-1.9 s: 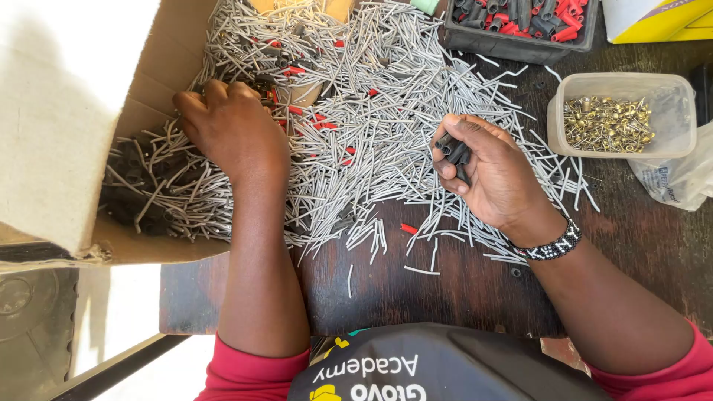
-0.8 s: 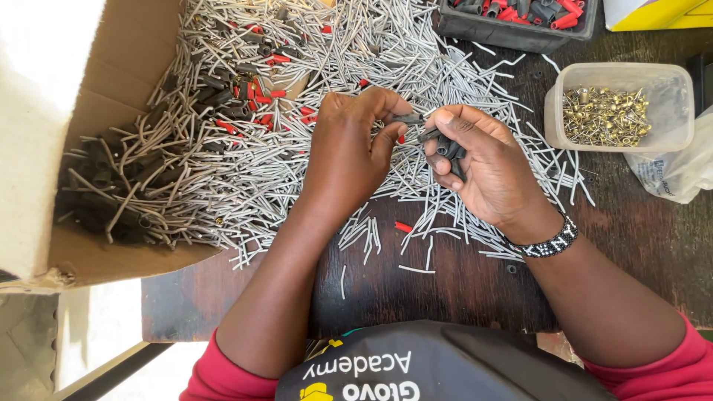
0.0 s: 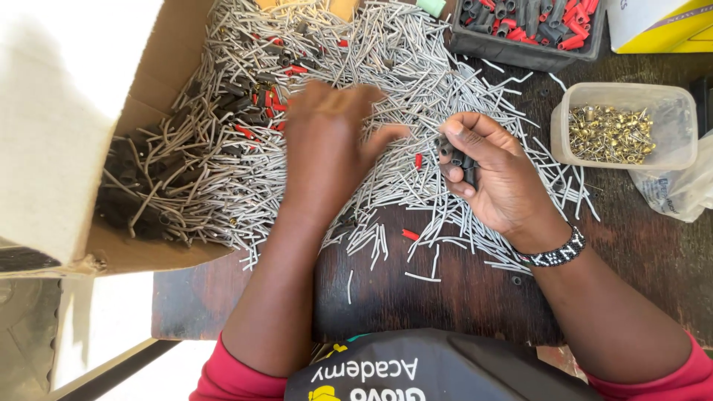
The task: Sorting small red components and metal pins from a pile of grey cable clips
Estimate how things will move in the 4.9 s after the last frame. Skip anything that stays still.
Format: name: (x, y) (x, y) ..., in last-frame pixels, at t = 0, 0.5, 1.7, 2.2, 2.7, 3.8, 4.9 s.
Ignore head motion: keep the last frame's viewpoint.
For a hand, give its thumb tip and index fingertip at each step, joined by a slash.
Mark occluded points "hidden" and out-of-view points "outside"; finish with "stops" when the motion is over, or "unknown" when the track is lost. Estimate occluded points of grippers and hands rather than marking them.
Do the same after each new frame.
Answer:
bunch of black plastic sleeves: (459, 159) (462, 164) (462, 166) (457, 168) (482, 142) (543, 15) hidden
black plastic sleeve: hidden hidden (407, 111) (455, 140) hidden hidden hidden
left hand: (406, 132)/(379, 99) (254, 129)/(265, 120) (413, 115)/(413, 108) (454, 147)/(462, 126) (439, 135)/(437, 128) (430, 168)/(429, 144) (394, 136)/(397, 120)
right hand: (452, 126)/(447, 128) (452, 130)/(447, 137) (451, 131)/(448, 135) (470, 117)/(428, 127) (514, 88)/(463, 111) outside (459, 143)/(456, 131)

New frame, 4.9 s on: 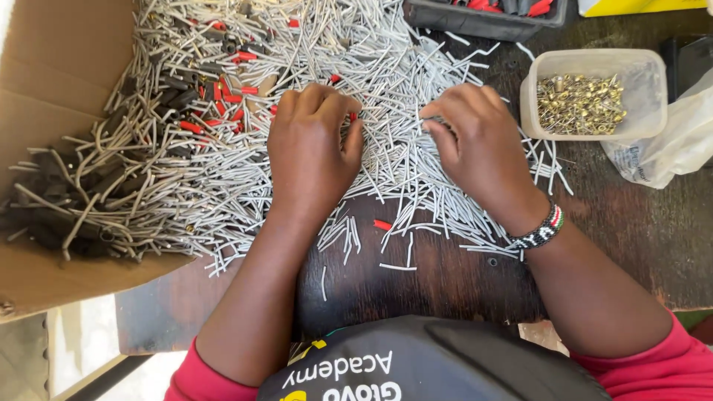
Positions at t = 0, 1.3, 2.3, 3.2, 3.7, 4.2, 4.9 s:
bunch of grey wire pieces: hidden (398, 184) (414, 168) outside outside hidden hidden
left hand: (356, 123)/(357, 105) (356, 125)/(359, 112) (349, 104)/(350, 100) (368, 130)/(367, 104) (370, 135)/(370, 106) (360, 120)/(362, 99) (362, 124)/(367, 111)
right hand: (426, 125)/(422, 113) (380, 203)/(379, 174) (392, 167)/(389, 152) outside outside unknown

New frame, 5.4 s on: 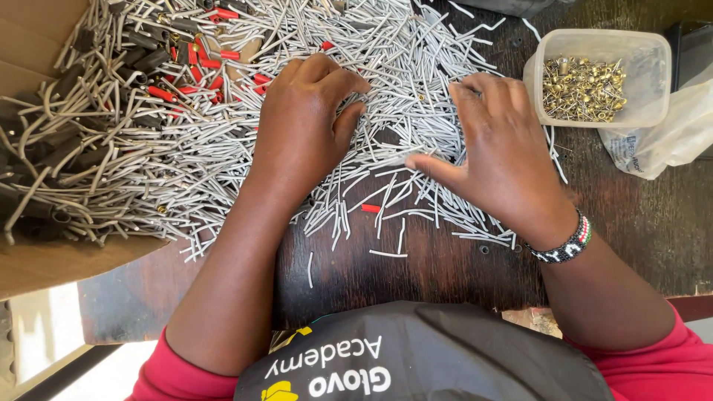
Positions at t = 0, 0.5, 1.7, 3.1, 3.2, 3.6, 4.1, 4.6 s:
bunch of grey wire pieces: hidden (444, 132) (491, 109) outside hidden hidden hidden hidden
left hand: (360, 106)/(365, 90) (362, 107)/(366, 88) (363, 108)/(369, 85) (374, 105)/(379, 81) (374, 106)/(379, 82) (371, 104)/(374, 81) (366, 100)/(371, 89) (378, 98)/(378, 91)
right hand: (408, 165)/(453, 90) (435, 146)/(443, 106) (478, 105)/(477, 78) outside outside outside (464, 117)/(460, 83) (416, 160)/(432, 116)

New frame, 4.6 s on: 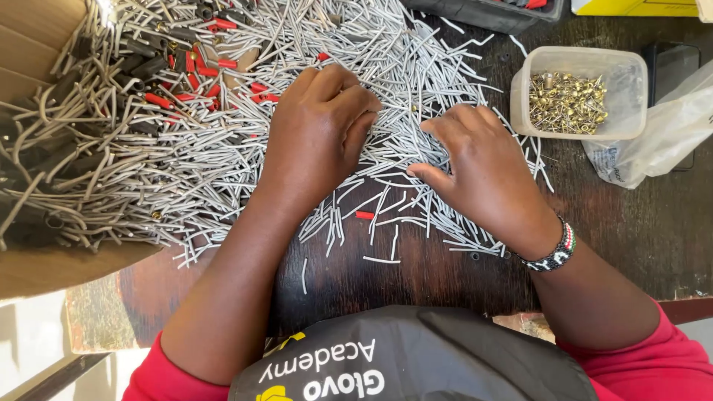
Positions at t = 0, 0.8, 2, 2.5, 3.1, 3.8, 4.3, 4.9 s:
bunch of grey wire pieces: (421, 145) (420, 149) (504, 98) outside hidden hidden hidden hidden
bunch of grey wire pieces: hidden hidden hidden hidden hidden (472, 187) (437, 170) (411, 136)
left hand: (374, 113)/(374, 106) (379, 130)/(379, 103) (385, 132)/(384, 107) (390, 135)/(391, 109) (385, 131)/(383, 105) (372, 127)/(381, 125) (378, 127)/(383, 125) (376, 123)/(383, 113)
right hand: (410, 171)/(425, 129) (424, 161)/(419, 139) (511, 94)/(489, 70) outside outside (460, 198)/(487, 159) (427, 195)/(431, 142) (411, 152)/(403, 116)

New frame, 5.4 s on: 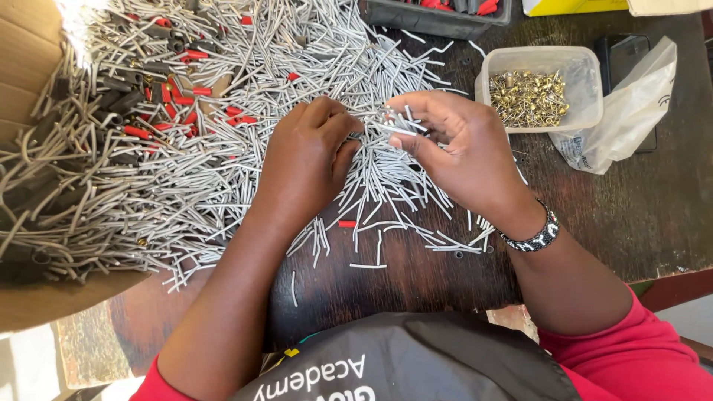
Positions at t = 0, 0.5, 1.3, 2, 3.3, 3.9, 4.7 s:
bunch of grey wire pieces: (401, 125) (432, 104) hidden hidden hidden hidden hidden
left hand: (356, 143)/(360, 128) (360, 150)/(360, 134) (361, 148)/(367, 129) (366, 146)/(363, 142) (383, 160)/(375, 135) (384, 155)/(377, 135) (379, 151)/(376, 133)
right hand: (389, 140)/(389, 109) (426, 113)/(426, 71) outside (396, 121)/(384, 105) (386, 198)/(391, 120) (392, 168)/(384, 119) (397, 164)/(377, 112)

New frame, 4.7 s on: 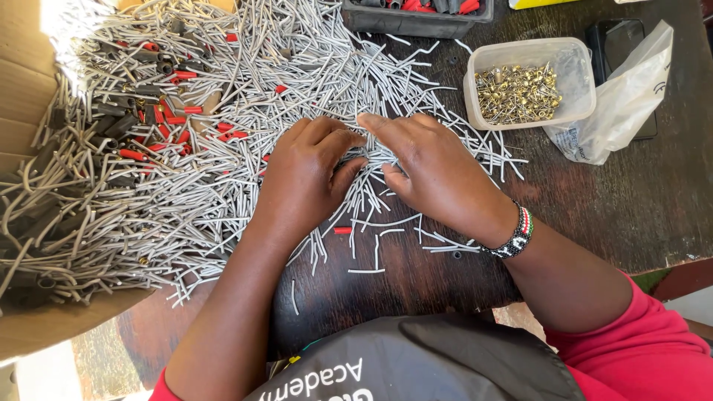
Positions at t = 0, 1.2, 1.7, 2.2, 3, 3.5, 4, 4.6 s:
bunch of grey wire pieces: (379, 154) (385, 148) (400, 130) (407, 129) outside hidden hidden hidden
left hand: (368, 158)/(364, 141) (376, 157)/(358, 137) (377, 162)/(356, 134) (371, 160)/(360, 138) (368, 159)/(364, 139) (368, 159)/(364, 140) (363, 155)/(359, 138) (356, 149)/(355, 148)
right hand: (388, 169)/(363, 119) (392, 152)/(377, 133) (400, 132)/(394, 113) (408, 136)/(400, 116) outside outside outside/(676, 2) (371, 187)/(368, 130)

